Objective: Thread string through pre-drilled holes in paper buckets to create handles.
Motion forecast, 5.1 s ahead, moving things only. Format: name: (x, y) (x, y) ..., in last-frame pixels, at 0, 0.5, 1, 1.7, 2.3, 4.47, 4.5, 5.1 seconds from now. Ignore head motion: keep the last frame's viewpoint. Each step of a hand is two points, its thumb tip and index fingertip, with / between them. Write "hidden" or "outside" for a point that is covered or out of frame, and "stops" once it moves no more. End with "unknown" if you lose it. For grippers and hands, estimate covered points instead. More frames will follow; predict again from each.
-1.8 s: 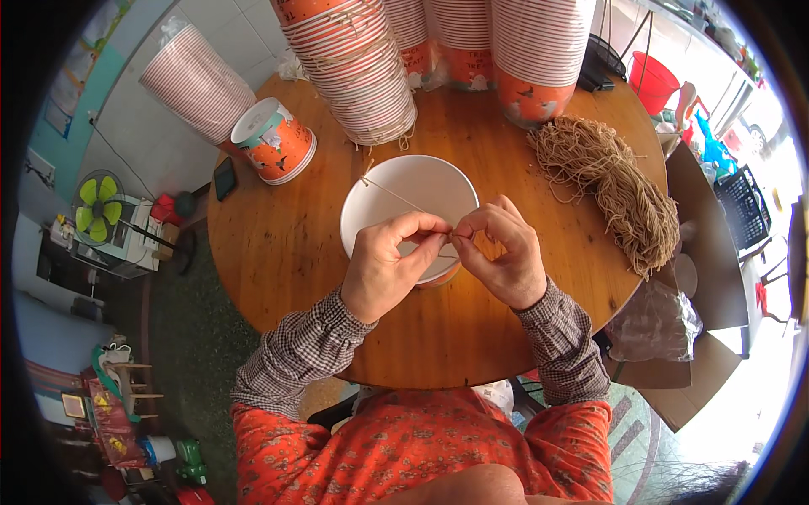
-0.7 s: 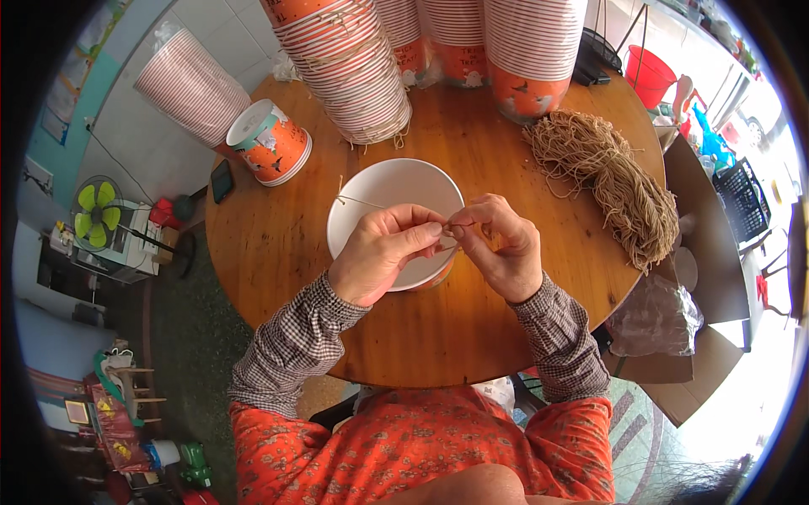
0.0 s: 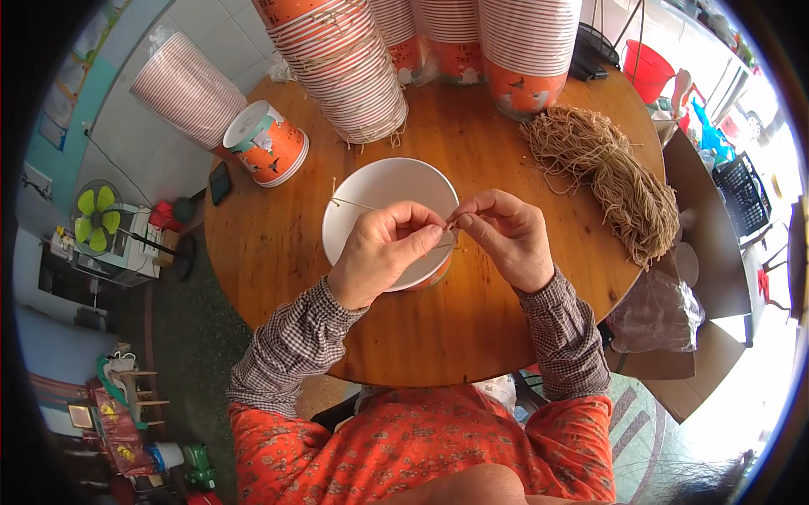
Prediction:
orange Halloween paper bucket: (391, 220) (391, 218) (390, 218) (395, 225) (372, 253) outside outside outside
piece of tan twine: (377, 211) (393, 211) (435, 208) (430, 244) (375, 266) hidden hidden hidden
left hand: (437, 230)/(441, 227) (444, 236)/(449, 235) (434, 232)/(433, 223) (418, 247)/(432, 241) (357, 278)/(367, 276) (319, 222)/(310, 188) (328, 221)/(320, 186) (400, 249)/(398, 219)
right hand: (462, 221)/(458, 215) (466, 214)/(465, 207) (469, 202)/(469, 197) (440, 202)/(432, 208) (395, 272)/(391, 264) outside outside outside

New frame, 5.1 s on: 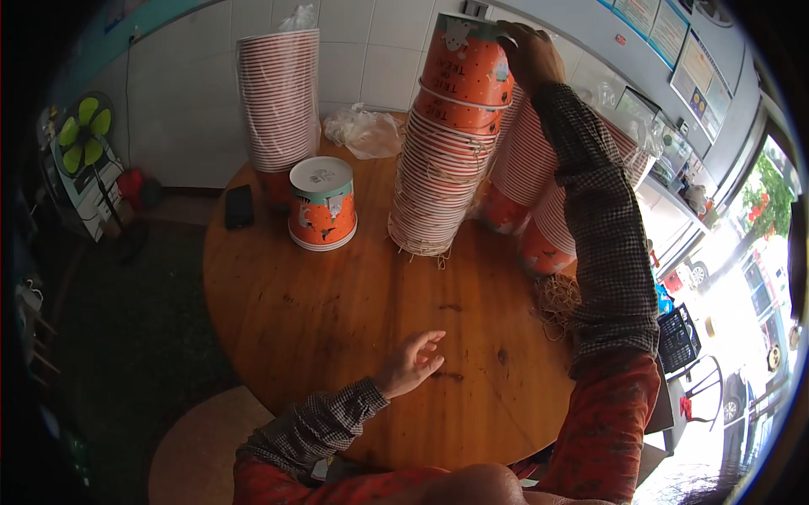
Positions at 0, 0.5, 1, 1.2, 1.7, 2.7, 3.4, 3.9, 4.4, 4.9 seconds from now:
orange Halloween paper bucket: (469, 61) (450, 88) (466, 112) stops
orange Halloween paper bucket: (322, 202) (322, 202) (322, 201) (318, 191) (333, 218) (341, 214) (362, 136) (435, 333) (414, 339) (420, 341)
short stack of orange paper buckets: (322, 230) (322, 230) (322, 230) (316, 221) (324, 253) (337, 249) (326, 225) stops
left hand: (442, 359)/(442, 333) (446, 364)/(447, 341) (443, 362)/(443, 345) (421, 334)/(419, 316) (303, 255)/(303, 250) (307, 258)/(310, 261) (300, 264)/(306, 265) (313, 263)/(307, 253) (357, 292)/(393, 305) (355, 295)/(383, 299)
right hand: (499, 34)/(497, 23) (456, 69)/(455, 50) (330, 191)/(332, 187) (330, 176)/(330, 172) (356, 196)/(358, 188) (345, 189)/(346, 185) (462, 83)/(459, 82) (510, 319)/(502, 316) (544, 322)/(545, 319) (560, 323)/(560, 319)

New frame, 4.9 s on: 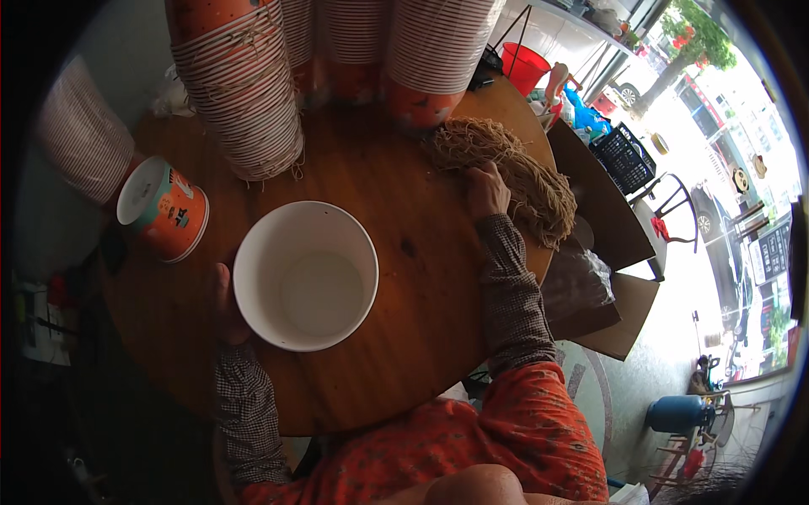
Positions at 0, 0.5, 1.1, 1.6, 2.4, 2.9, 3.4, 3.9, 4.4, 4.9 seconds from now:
orange Halloween paper bucket: (306, 275) (306, 276) (289, 284) (297, 280) (302, 263) (269, 258) (301, 228) (318, 225) (319, 226) (299, 238)
piece of tan twine: hidden (446, 180) (279, 340) (317, 309) (387, 271) (389, 273) (391, 274) (383, 280) stops
left hand: (215, 269)/(248, 252) (213, 280)/(230, 241) (225, 357)/(265, 344) (289, 302)/(289, 317) (369, 297)/(346, 268) (284, 327)/(274, 297) (325, 262)/(317, 258) (338, 271)/(332, 264) (340, 276)/(335, 269) (348, 276)/(345, 264)
right hand: (471, 178)/(470, 173) (379, 207)/(380, 204) (309, 343)/(290, 338) (333, 309)/(329, 303) (378, 208)/(379, 211) (375, 205)/(376, 208) (381, 218)/(375, 215) (374, 232)/(380, 226) (375, 231)/(381, 225) (365, 239)/(368, 228)

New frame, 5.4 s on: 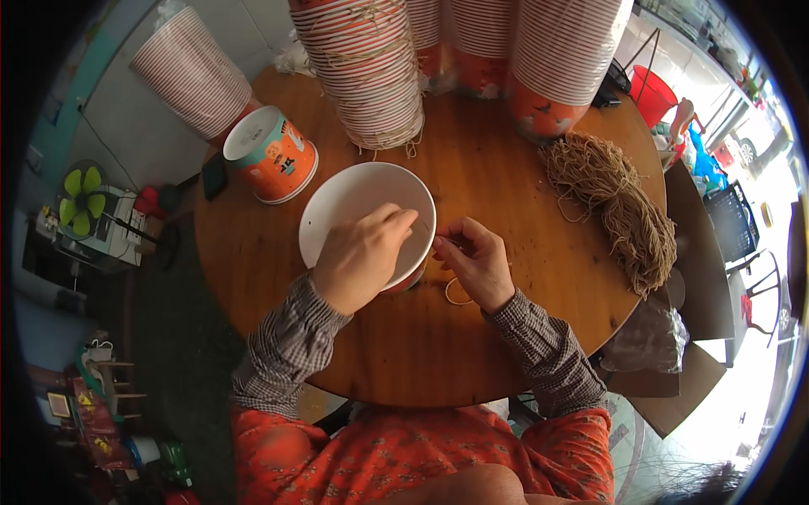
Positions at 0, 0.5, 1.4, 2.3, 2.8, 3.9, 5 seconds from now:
orange Halloween paper bucket: (368, 225) (368, 225) (368, 225) (384, 215) (380, 204) (403, 214) (386, 188)
piece of tan twine: (450, 283) (450, 285) (453, 292) (454, 298) (456, 295) (454, 292) (463, 268)
left hand: (406, 229)/(412, 212) (423, 224)/(414, 227) (448, 268)/(450, 235) (426, 250)/(424, 214) (407, 223)/(402, 221) (415, 221)/(415, 216) (437, 218)/(435, 218)
right hand: (434, 241)/(436, 238) (436, 238)/(436, 236) (440, 253)/(434, 242) (427, 255)/(419, 242) (431, 246)/(428, 215) (452, 245)/(453, 236) (456, 232)/(456, 221)

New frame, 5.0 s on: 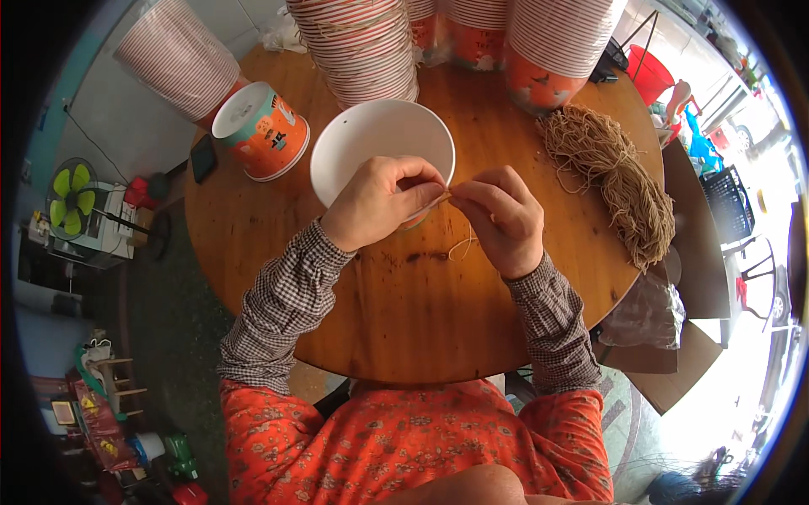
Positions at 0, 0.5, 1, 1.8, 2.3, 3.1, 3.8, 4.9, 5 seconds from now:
orange Halloween paper bucket: (383, 158) (389, 159) (385, 166) (383, 167) (391, 167) (397, 163) stops
piece of tan twine: (465, 239) (472, 240) (459, 246) (461, 225) (472, 237) (470, 240) (463, 240) (442, 253) (447, 254)
left hand: (437, 187)/(435, 188) (444, 188)/(446, 189) (438, 180)/(444, 186) (435, 170)/(435, 167) (459, 188)/(459, 172) (458, 200)/(455, 172) (449, 192)/(467, 163) (435, 195)/(442, 190) (438, 195)/(444, 188)
right hand: (458, 201)/(458, 190) (460, 186)/(458, 178) (445, 206)/(449, 192) (474, 192)/(477, 184) (474, 200)/(476, 187) (464, 197)/(465, 189) (461, 196)/(453, 192) (459, 200)/(453, 204) (461, 199)/(455, 202)

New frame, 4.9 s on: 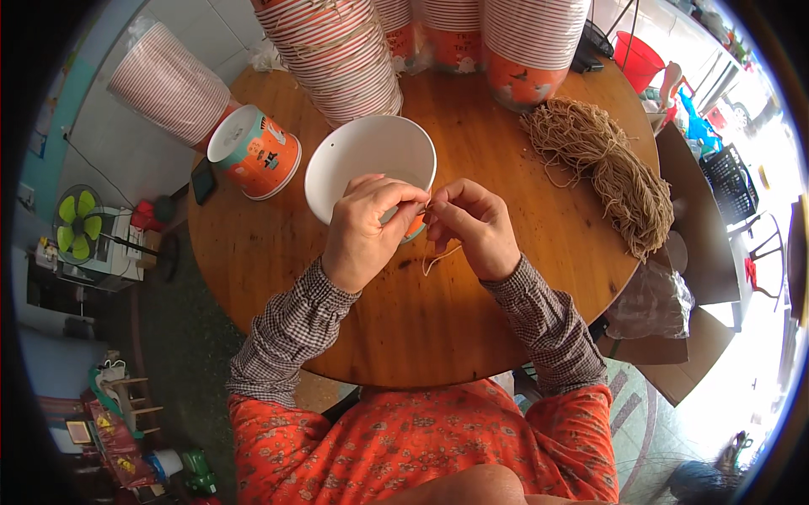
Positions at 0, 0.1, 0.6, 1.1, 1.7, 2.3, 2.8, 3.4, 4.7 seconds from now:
piece of tan twine: (426, 256) (431, 257) (429, 257) (430, 253) (431, 253) (430, 253) (430, 254) (429, 249) (438, 240)
left hand: (415, 201)/(421, 195) (418, 201)/(422, 193) (420, 194)/(419, 179) (425, 202)/(423, 192) (422, 199)/(422, 190) (418, 199)/(418, 187) (418, 200)/(419, 179) (416, 187)/(417, 177) (421, 195)/(422, 192)
right hand: (439, 203)/(434, 208) (441, 202)/(436, 206) (435, 209)/(435, 208) (442, 198)/(438, 202) (437, 203)/(437, 200) (435, 208)/(440, 201) (436, 206)/(441, 200) (436, 207)/(437, 191) (447, 195)/(435, 197)

